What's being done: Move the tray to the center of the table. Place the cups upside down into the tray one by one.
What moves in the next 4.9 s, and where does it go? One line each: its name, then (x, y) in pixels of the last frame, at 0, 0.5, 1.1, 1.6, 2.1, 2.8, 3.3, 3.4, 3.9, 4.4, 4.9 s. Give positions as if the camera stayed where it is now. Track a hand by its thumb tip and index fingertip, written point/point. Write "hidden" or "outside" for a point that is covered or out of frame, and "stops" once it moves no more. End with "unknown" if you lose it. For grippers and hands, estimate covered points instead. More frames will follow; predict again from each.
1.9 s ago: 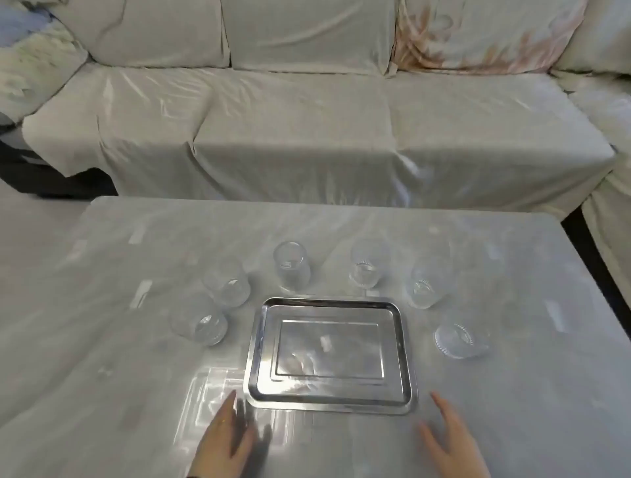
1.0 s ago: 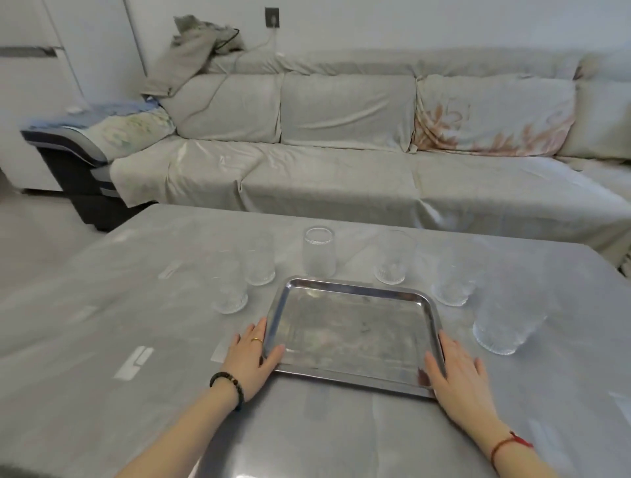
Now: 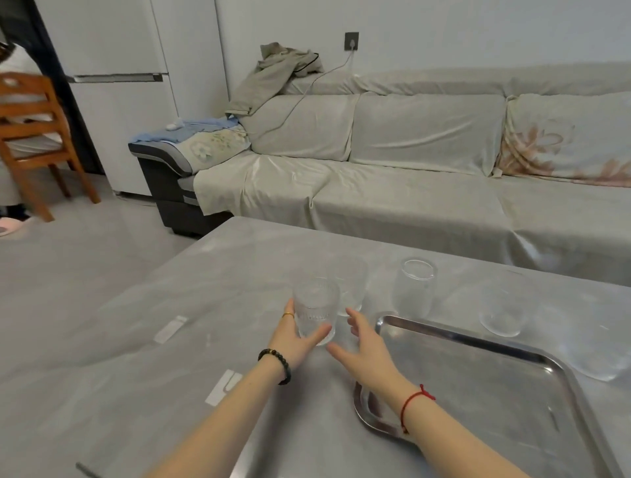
ribbed glass cup: (315, 309) (321, 317) (493, 336) (558, 367) (543, 365) stops
ribbed glass cup: (347, 286) (347, 286) (347, 286) (347, 286) (347, 286) (347, 286) (347, 279) (350, 273) (474, 319) (486, 347) (478, 350)
left hand: (330, 328)/(310, 297) (345, 338)/(314, 309) (488, 327)/(477, 356) (541, 379)/(525, 338) (528, 384)/(509, 338) (347, 302)/(322, 276) (367, 295)/(339, 272) (371, 290)/(344, 269) (457, 309)/(452, 329) (483, 366)/(467, 316) (475, 375)/(450, 330)
right hand: (324, 344)/(343, 307) (316, 354)/(330, 307) (487, 359)/(523, 322) (543, 364)/(577, 326) (535, 376)/(570, 335) (353, 313)/(375, 280) (340, 306)/(355, 272) (342, 302)/(363, 268) (464, 334)/(499, 298) (466, 343)/(500, 302) (474, 374)/(516, 345)

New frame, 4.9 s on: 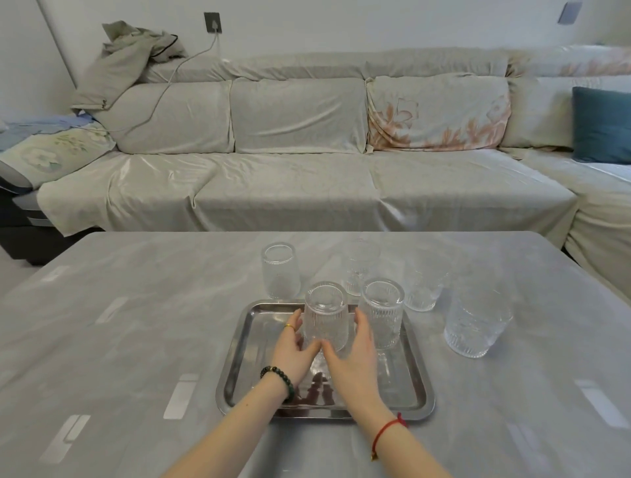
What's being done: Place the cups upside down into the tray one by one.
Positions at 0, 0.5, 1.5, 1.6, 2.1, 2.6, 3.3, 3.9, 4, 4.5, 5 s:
ribbed glass cup: (281, 270) (281, 270) (279, 266) (280, 265) (264, 279) (268, 317) (268, 316) stops
left hand: (325, 338)/(306, 304) (327, 340)/(319, 304) (283, 277)/(259, 261) (290, 277)/(272, 260) (276, 293)/(252, 265) (281, 327)/(262, 305) (327, 355)/(308, 333) (270, 356)/(258, 324) (269, 356)/(259, 321) (336, 256)/(321, 229) (355, 276)/(343, 250)
right hand: (321, 337)/(353, 302) (325, 347)/(348, 314) (272, 284)/(303, 260) (276, 282)/(299, 258) (249, 303)/(282, 265) (263, 339)/(288, 300) (331, 358)/(346, 327) (279, 361)/(288, 330) (272, 357)/(283, 327) (361, 243)/(371, 218) (346, 267)/(357, 228)

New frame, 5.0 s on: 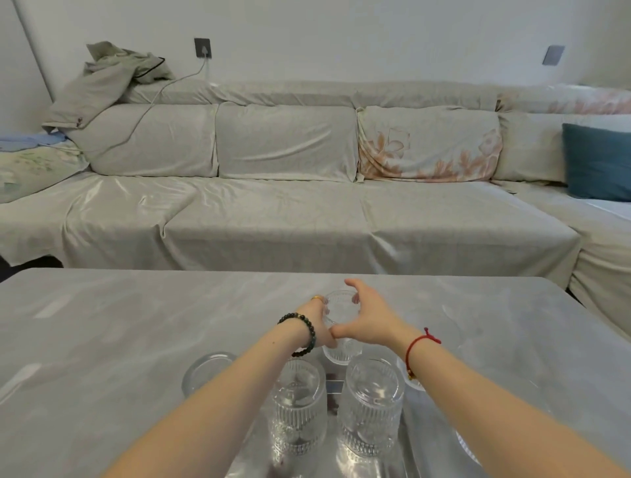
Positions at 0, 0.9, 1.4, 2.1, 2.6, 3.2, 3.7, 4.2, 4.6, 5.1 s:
ribbed glass cup: (342, 325) (210, 411) outside outside stops
ribbed glass cup: (493, 429) (493, 429) (493, 429) (493, 429) (493, 429) (509, 407) outside outside outside outside
left hand: (340, 341)/(327, 303) (233, 444)/(207, 376) outside/(192, 460) outside/(129, 404) outside/(466, 400) (505, 443)/(491, 394) outside outside outside/(262, 446) outside/(278, 414)
right hand: (328, 330)/(344, 277) outside/(232, 380) outside/(208, 458) outside/(263, 422) (506, 459)/(564, 394) (482, 451)/(515, 410) outside outside/(313, 437) outside/(280, 413) outside/(332, 436)

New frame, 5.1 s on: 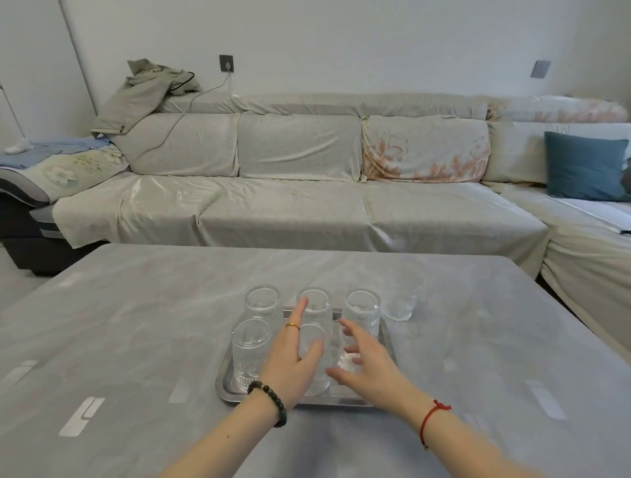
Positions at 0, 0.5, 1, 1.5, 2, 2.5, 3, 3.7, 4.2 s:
ribbed glass cup: (401, 296) (401, 296) (398, 283) (441, 293) (391, 328) (362, 360) stops
left hand: (320, 336)/(307, 293) (437, 317)/(401, 287) (421, 285)/(378, 271) (452, 273)/(410, 277) (368, 342)/(356, 332) (345, 367)/(341, 330) (314, 309)/(316, 290) (271, 306)/(251, 286) (246, 304)/(232, 293)
right hand: (321, 369)/(334, 316) (412, 331)/(423, 300) (406, 289)/(395, 294) (423, 318)/(456, 276) (372, 337)/(403, 289) (343, 361)/(362, 314) (349, 315)/(372, 282) (298, 306)/(316, 281) (352, 292)/(367, 273)

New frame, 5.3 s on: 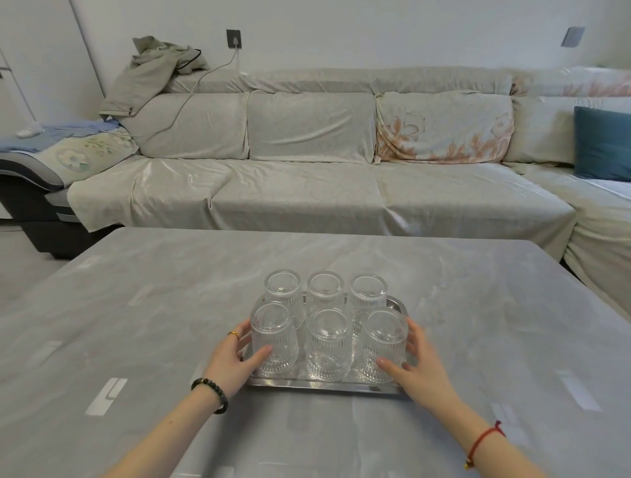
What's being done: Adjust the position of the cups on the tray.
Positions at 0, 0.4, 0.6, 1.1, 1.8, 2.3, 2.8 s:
left hand: (272, 349)/(258, 318) (274, 347)/(259, 316) (272, 354)/(251, 320) (277, 370)/(258, 328) (271, 366)/(248, 328) (274, 351)/(263, 324) (262, 385)/(238, 345)
right hand: (372, 365)/(390, 316) (366, 356)/(394, 311) (362, 376)/(371, 338) (306, 386)/(330, 341) (375, 346)/(399, 305) (360, 362)/(396, 320) (386, 385)/(424, 341)

